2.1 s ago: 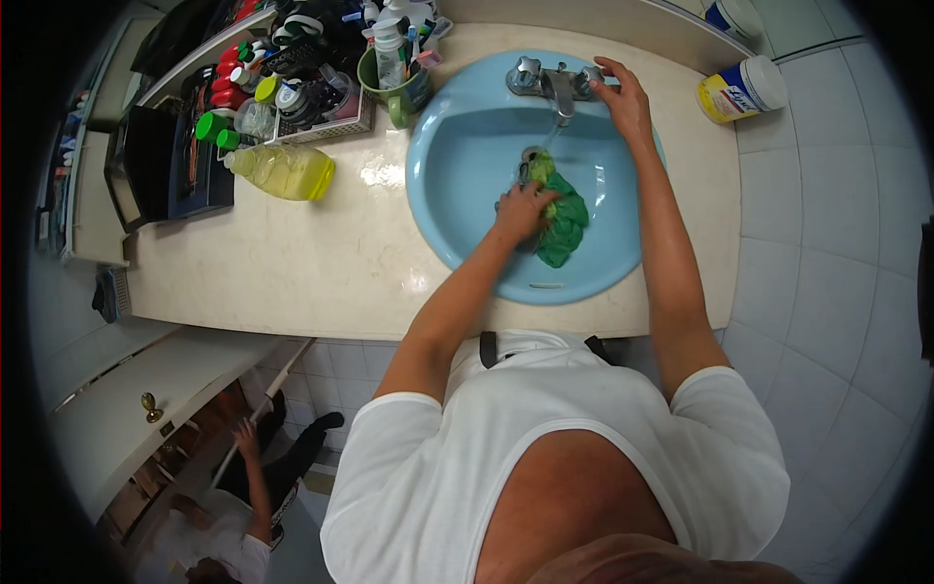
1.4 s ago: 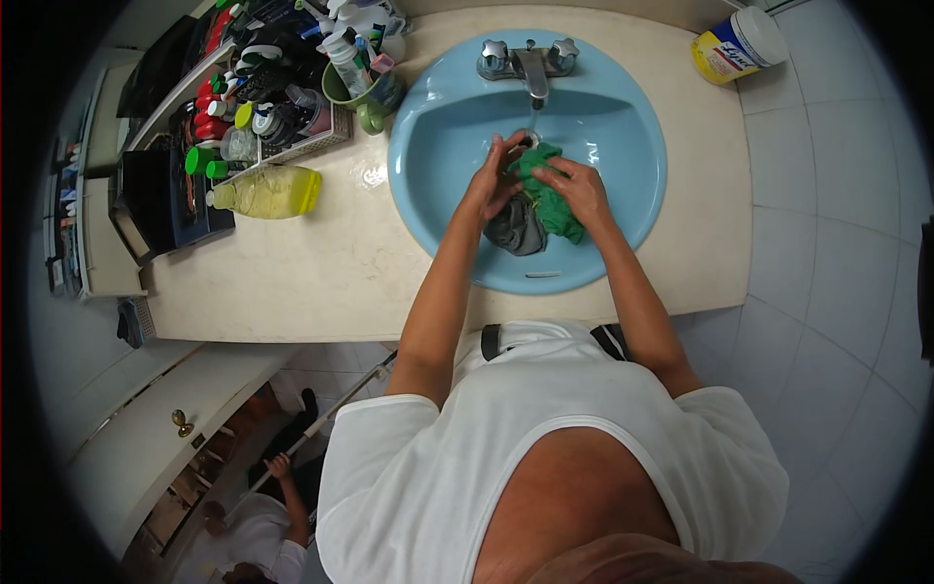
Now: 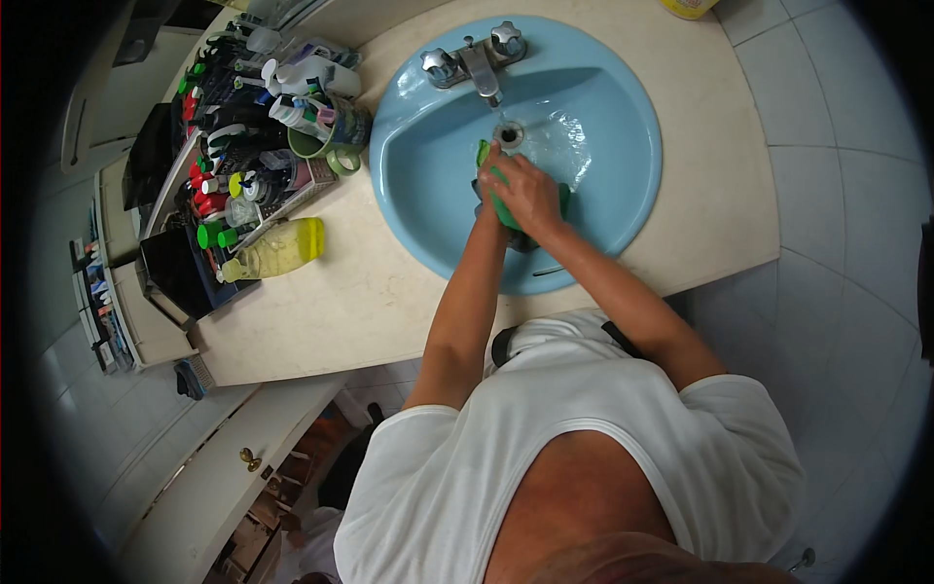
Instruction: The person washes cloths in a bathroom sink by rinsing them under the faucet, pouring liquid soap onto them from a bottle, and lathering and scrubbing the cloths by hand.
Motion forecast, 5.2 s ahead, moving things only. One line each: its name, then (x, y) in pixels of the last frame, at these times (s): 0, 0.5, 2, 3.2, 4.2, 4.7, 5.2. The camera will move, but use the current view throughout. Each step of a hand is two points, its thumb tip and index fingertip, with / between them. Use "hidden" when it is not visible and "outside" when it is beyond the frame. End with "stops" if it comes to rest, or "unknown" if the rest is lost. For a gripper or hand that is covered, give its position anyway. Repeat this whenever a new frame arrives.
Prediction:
dark green cloth: (506, 204) (546, 181) (539, 156) (541, 187) (551, 171) (518, 180) (545, 178)
left hand: (497, 151)/(512, 153) (517, 128)/(520, 134) (526, 149)/(542, 149) (514, 136)/(535, 136) (544, 176)/(506, 132) (490, 141)/(498, 136) (535, 140)/(544, 139)
right hand: (488, 172)/(503, 163) (550, 142)/(564, 137) (529, 155)/(538, 163) (530, 136)/(538, 141) (569, 110)/(567, 110) (554, 184)/(557, 152) (541, 155)/(553, 148)

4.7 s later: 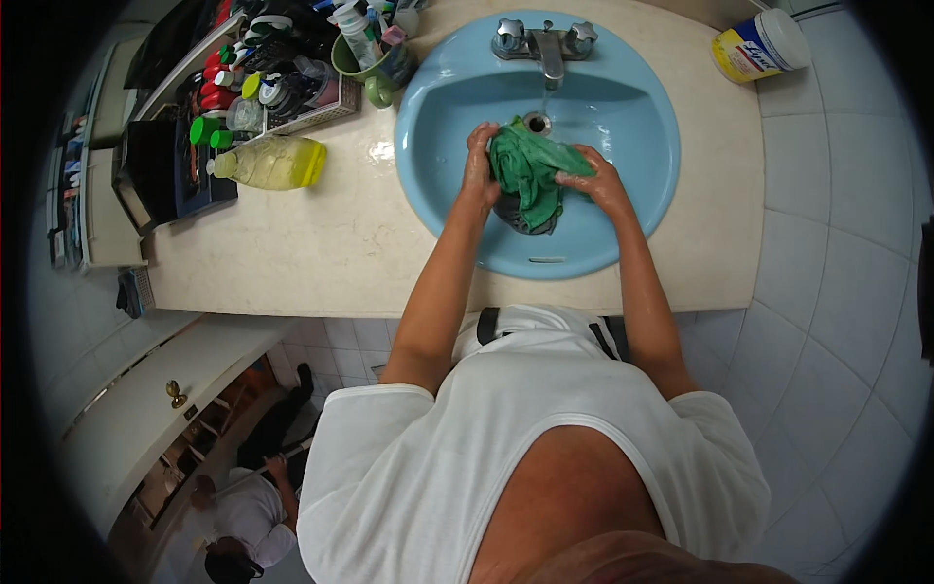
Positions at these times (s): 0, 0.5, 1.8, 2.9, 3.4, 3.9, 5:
dark green cloth: (533, 168) (554, 172) (550, 157) (568, 145) stops
gray cloth: (521, 218) (521, 218) (521, 218) (526, 203) (536, 141) (539, 163) (558, 177)
left hand: (509, 127)/(516, 125) (546, 138)/(555, 140) (567, 124)/(575, 128) (535, 184)/(535, 156) (502, 106)/(500, 106) (540, 142)/(555, 144) (528, 165)/(513, 166)
right hand: (561, 181)/(568, 154) (555, 152)/(566, 149) (568, 160)/(588, 142) (592, 156)/(596, 142) (558, 154)/(558, 138) (541, 144)/(551, 148) (604, 166)/(600, 173)

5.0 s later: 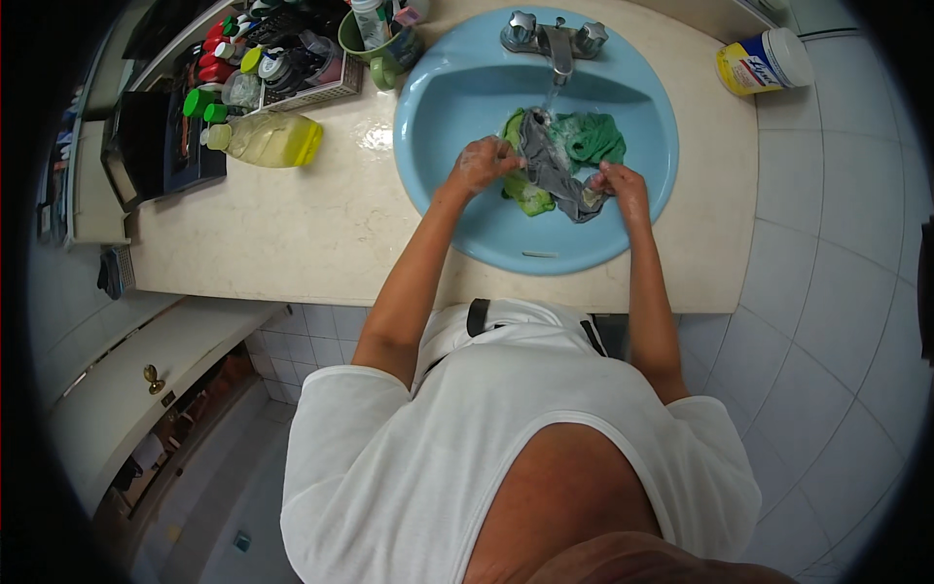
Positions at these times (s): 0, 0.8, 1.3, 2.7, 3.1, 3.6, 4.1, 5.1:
gray cloth: (555, 172) (540, 174) (546, 181) (532, 168) (620, 146) stops
left hand: (524, 160)/(508, 159) (525, 123)/(531, 131) (548, 141)/(566, 144) (541, 149)/(551, 145) (597, 129)/(600, 126) (531, 158)/(527, 150) (530, 137)/(542, 138) (525, 141)/(543, 143)
right hand: (600, 165)/(594, 172) (559, 167)/(561, 157) (540, 144)/(554, 151) (521, 145)/(539, 149) (626, 112)/(650, 106) (529, 174)/(538, 150) (522, 137)/(528, 142) (524, 139)/(535, 148)

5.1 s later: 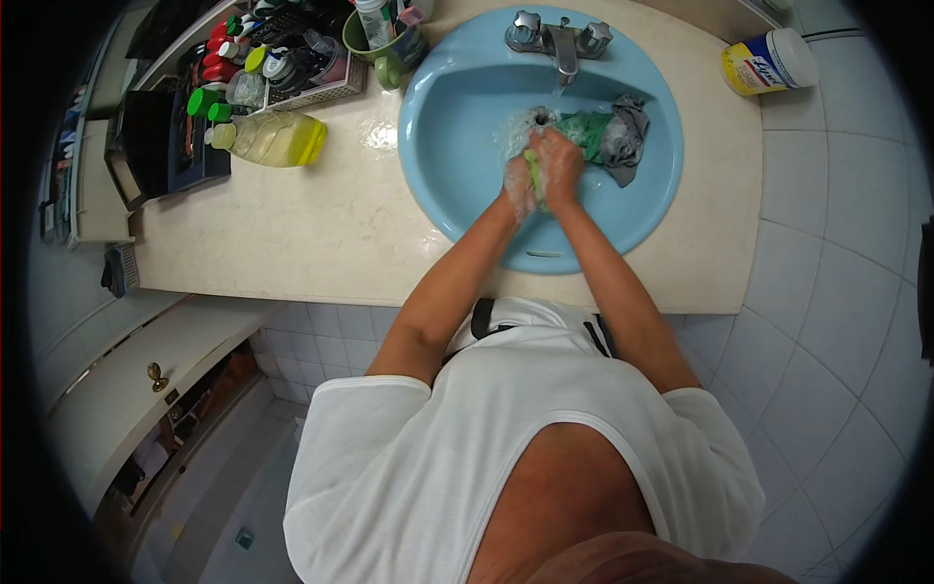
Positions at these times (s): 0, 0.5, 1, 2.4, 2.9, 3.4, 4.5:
lime green cloth: (533, 172) (525, 169) (501, 174) (555, 159) (543, 137) (535, 190) (501, 150)
left hand: (528, 139)/(547, 141) (502, 160)/(483, 155) (536, 195)/(534, 170) (537, 150)/(550, 146) (500, 105)/(513, 116) (515, 165)/(504, 140) (510, 133)/(533, 138)
right hand: (527, 137)/(538, 147) (559, 186)/(567, 183) (545, 175)/(555, 173) (518, 138)/(532, 144) (566, 119)/(586, 118) (551, 190)/(559, 170) (502, 155)/(514, 143)

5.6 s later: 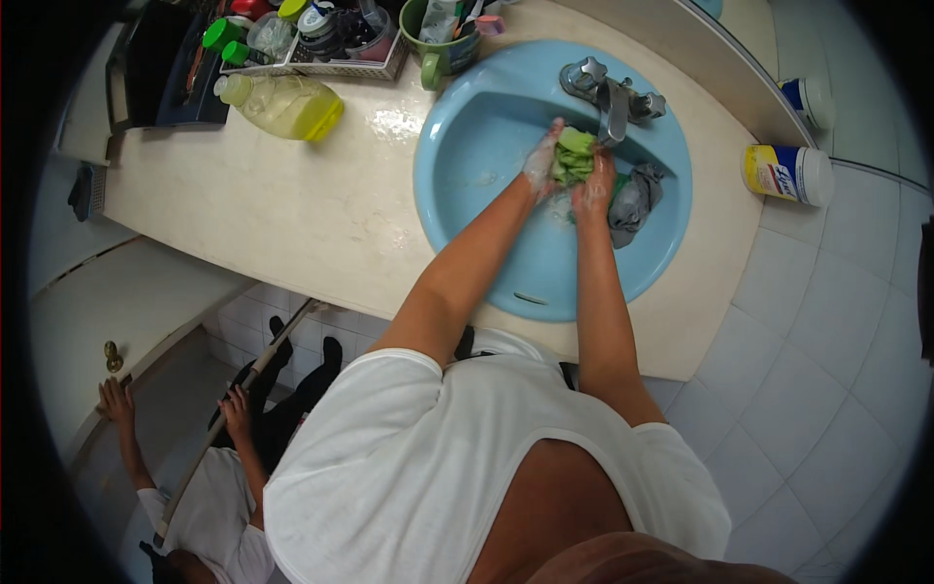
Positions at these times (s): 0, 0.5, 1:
lime green cloth: (574, 156) (602, 170) (596, 168)
left hand: (565, 123)/(581, 128) (632, 170)/(624, 162) (623, 150)/(606, 155)
right hand: (598, 141)/(594, 133) (619, 150)/(602, 141) (607, 150)/(587, 143)

